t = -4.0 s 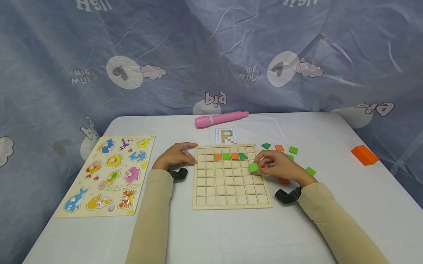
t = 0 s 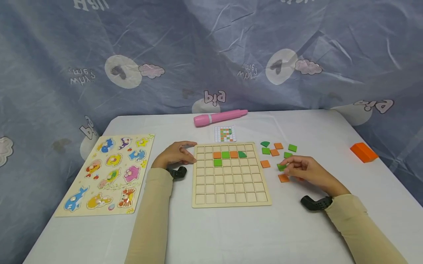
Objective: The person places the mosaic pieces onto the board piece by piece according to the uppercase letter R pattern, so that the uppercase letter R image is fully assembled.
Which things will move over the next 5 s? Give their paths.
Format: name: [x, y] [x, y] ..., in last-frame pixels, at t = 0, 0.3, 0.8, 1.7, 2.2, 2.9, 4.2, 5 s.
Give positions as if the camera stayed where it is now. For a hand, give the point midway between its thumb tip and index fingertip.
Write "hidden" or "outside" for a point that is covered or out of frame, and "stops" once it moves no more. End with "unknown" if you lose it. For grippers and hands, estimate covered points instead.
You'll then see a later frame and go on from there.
orange square tile: [284, 178] [284, 178] [284, 178] [282, 176] [271, 174] [244, 170] [219, 170] [218, 170]
right hand: [288, 170] [291, 172] [294, 179] [292, 177] [279, 175] [252, 170] [227, 170] [227, 170]

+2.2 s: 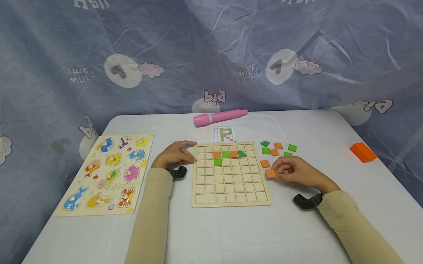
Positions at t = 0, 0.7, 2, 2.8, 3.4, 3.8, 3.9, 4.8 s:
orange square tile: [271, 174] [245, 170] [219, 170] stops
right hand: [279, 175] [252, 170] [227, 170] [227, 170] [251, 161] [277, 159] [282, 160] [292, 162]

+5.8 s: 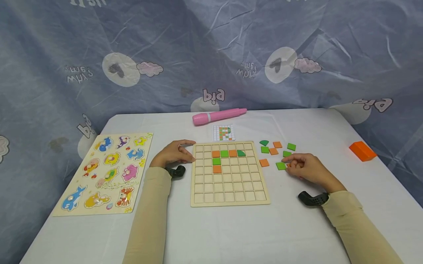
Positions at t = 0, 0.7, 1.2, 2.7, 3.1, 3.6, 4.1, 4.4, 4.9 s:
light green square tile: [281, 166] [281, 162] [267, 162] [229, 167] [226, 168] stops
right hand: [290, 166] [291, 164] [277, 163] [237, 168] [235, 169] [234, 168] [245, 166] [261, 163] [289, 161]

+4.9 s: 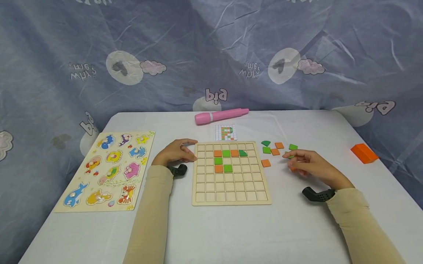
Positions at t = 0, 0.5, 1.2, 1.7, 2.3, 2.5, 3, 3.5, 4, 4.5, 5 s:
orange square tile: [293, 167] [293, 167] [293, 167] [293, 167] [292, 165] [291, 164] [280, 160] [261, 161] [249, 165] [240, 167] [237, 167]
right hand: [291, 162] [298, 161] [299, 165] [300, 168] [298, 167] [298, 166] [288, 162] [269, 162] [255, 167] [246, 168] [244, 169]

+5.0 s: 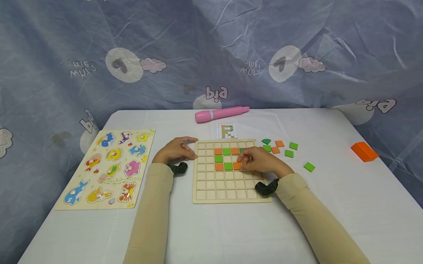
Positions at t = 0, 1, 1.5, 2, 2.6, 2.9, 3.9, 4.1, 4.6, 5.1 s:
dark green quarter-circle tile: [266, 141] [266, 141] [266, 141] [266, 141] [268, 142] [269, 142] [256, 149] [254, 151] [251, 159] [247, 164]
right hand: [245, 167] [258, 154] [274, 142] [274, 141] [274, 142] [276, 143] [264, 149] [261, 151] [259, 160] [254, 164]

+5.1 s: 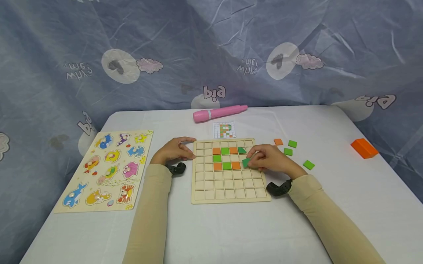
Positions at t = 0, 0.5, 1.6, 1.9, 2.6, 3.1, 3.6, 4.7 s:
right hand: [253, 163] [251, 165] [256, 159] [270, 152] [319, 152] [322, 156] [319, 163] [315, 166]

